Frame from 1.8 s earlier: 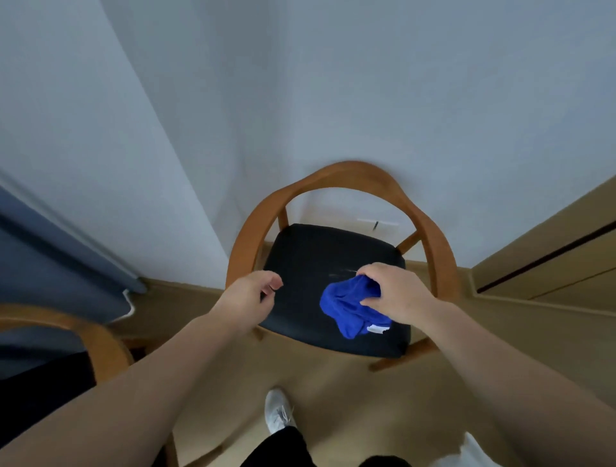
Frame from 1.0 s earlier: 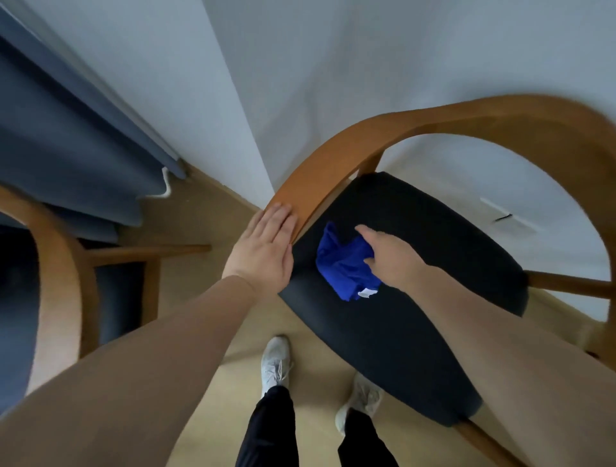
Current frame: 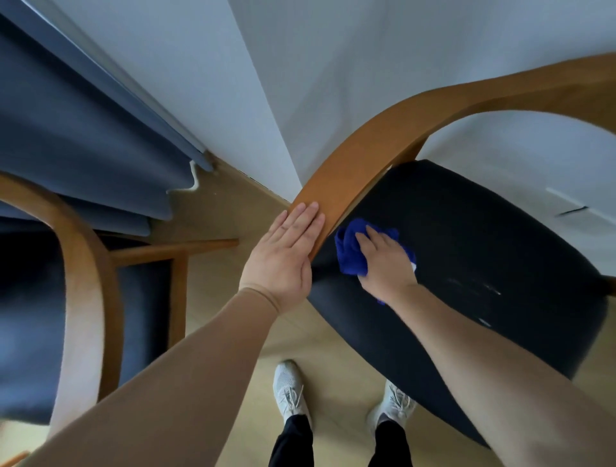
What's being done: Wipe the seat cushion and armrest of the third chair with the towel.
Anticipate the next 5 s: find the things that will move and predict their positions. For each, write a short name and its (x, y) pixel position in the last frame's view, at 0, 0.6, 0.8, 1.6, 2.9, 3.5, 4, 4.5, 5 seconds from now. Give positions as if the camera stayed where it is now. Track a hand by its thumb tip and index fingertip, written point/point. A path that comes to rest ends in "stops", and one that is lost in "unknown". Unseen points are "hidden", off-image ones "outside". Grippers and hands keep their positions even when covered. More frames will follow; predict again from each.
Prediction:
blue towel: (368, 250) (346, 261) (340, 308) (388, 216) (438, 177) (371, 249) (462, 196) (407, 281) (387, 317)
left hand: (307, 248)/(319, 211) (305, 247)/(318, 212) (304, 249)/(318, 213) (308, 249)/(320, 211) (351, 201)/(362, 168) (347, 199)/(358, 167) (349, 201)/(360, 167) (362, 219)/(379, 189) (360, 246)/(366, 238)
right hand: (360, 268)/(359, 230) (330, 285)/(323, 248) (338, 334)/(319, 302) (378, 238)/(377, 202) (426, 180)/(437, 167) (370, 270)/(369, 233) (443, 203)/(455, 184) (384, 314)/(393, 275) (382, 359)/(389, 313)

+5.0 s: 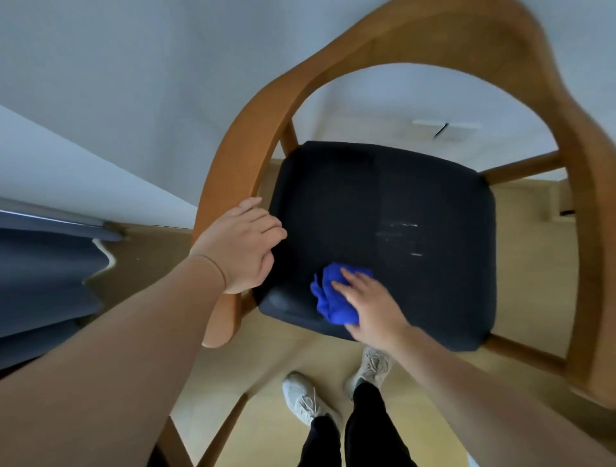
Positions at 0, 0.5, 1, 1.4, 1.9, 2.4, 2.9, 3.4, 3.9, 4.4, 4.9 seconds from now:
blue towel: (339, 293) (374, 168) (374, 161) (382, 208) (372, 327) (417, 209) (405, 162) (425, 243) (431, 300) (455, 167) (461, 231)
left hand: (273, 249)/(279, 237) (270, 248)/(276, 239) (268, 246)/(273, 240) (268, 244)/(274, 239) (270, 243)/(275, 238) (269, 246)/(271, 243) (337, 250)/(349, 240) (343, 253)/(357, 246) (351, 251)/(366, 245) (365, 232)/(378, 227) (365, 239)/(380, 234)
right hand: (351, 330)/(339, 288) (373, 185)/(368, 150) (381, 190)/(370, 147) (381, 235)/(372, 194) (369, 354)/(364, 309) (425, 233)/(418, 191) (412, 183)/(400, 145) (417, 270)/(413, 230) (439, 341)/(427, 294) (458, 188)/(454, 151) (453, 258)/(459, 221)

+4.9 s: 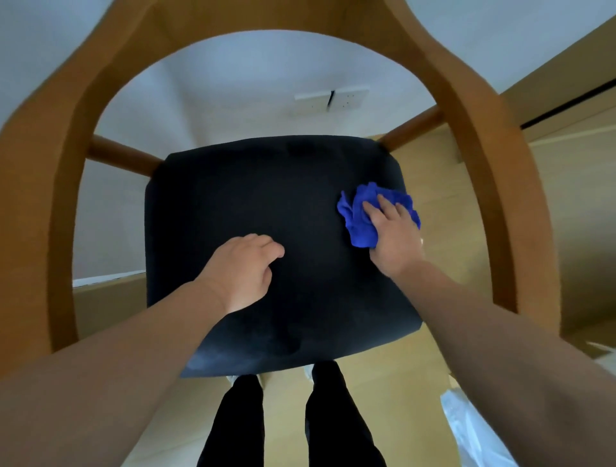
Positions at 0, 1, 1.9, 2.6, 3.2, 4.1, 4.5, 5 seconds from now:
blue towel: (373, 214) (404, 262) (256, 373) outside outside outside (15, 188) (51, 117)
left hand: (263, 262)/(281, 250) (245, 308)/(264, 293) (70, 431)/(97, 411) outside outside outside outside outside
right hand: (372, 246)/(368, 203) (398, 297)/(409, 252) (236, 405)/(267, 359) outside outside (70, 344)/outside (80, 227)/outside (98, 162)/outside

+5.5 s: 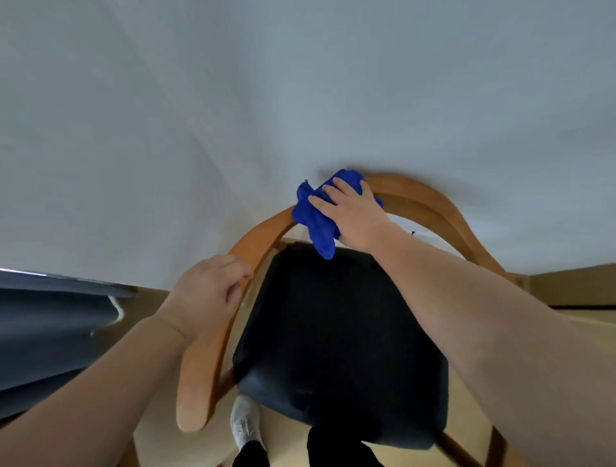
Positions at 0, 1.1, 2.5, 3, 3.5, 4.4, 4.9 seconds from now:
blue towel: (329, 207) (438, 226) (508, 322) (509, 388) outside (451, 267) (403, 215)
left hand: (236, 280)/(249, 278) (340, 269)/(354, 267) (357, 326)/(372, 323) (352, 350)/(367, 349) (285, 374)/(302, 369) (268, 281)/(267, 238) (259, 283)/(269, 236)
right hand: (333, 228)/(311, 192) (434, 257)/(446, 208) (478, 338)/(527, 307) (490, 414)/(536, 376) outside (443, 262)/(458, 269) (388, 212)/(434, 229)

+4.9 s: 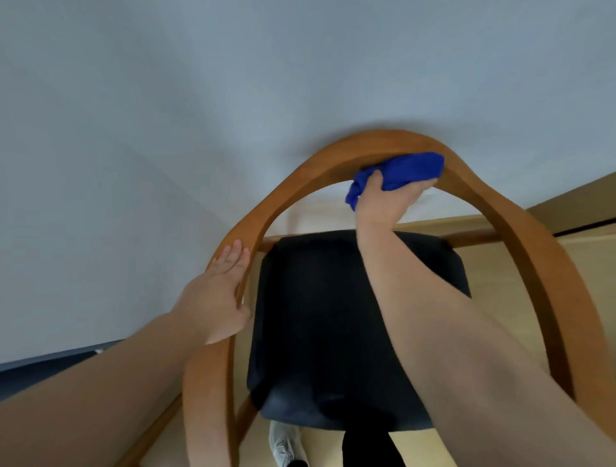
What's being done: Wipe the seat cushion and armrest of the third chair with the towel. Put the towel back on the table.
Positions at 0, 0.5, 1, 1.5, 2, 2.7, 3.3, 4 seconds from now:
blue towel: (395, 174) (311, 227) (377, 180) (287, 273) (182, 448) hidden hidden hidden
left hand: (250, 297)/(247, 239) (238, 302)/(245, 240) (241, 301)/(246, 240) (234, 301)/(240, 248) outside unknown
right hand: (377, 175)/(434, 181) (298, 227)/(321, 203) (364, 178)/(411, 177) (276, 278)/(288, 238) outside/(122, 403) unknown

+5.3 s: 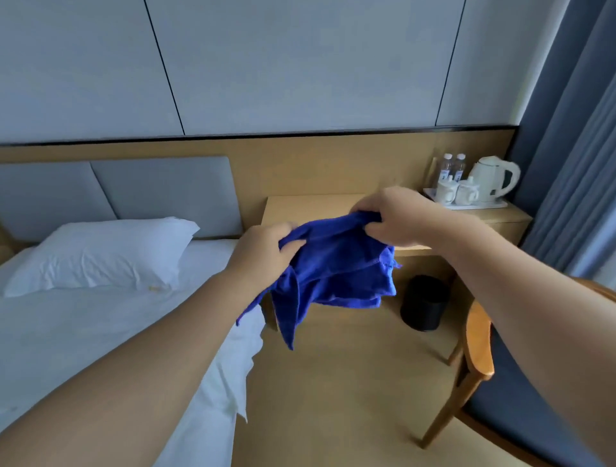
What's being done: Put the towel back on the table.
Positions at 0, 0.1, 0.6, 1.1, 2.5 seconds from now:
blue towel: (327, 268) (331, 236) (318, 193) (311, 181) (323, 185)
left hand: (300, 239)/(305, 241) (308, 222)/(303, 227) (300, 175)/(319, 164) (302, 171)/(303, 160) (301, 165)/(299, 158)
right hand: (372, 222)/(349, 224) (374, 200)/(353, 203) (335, 186)/(329, 178) (318, 178)/(323, 175) (330, 170)/(328, 165)

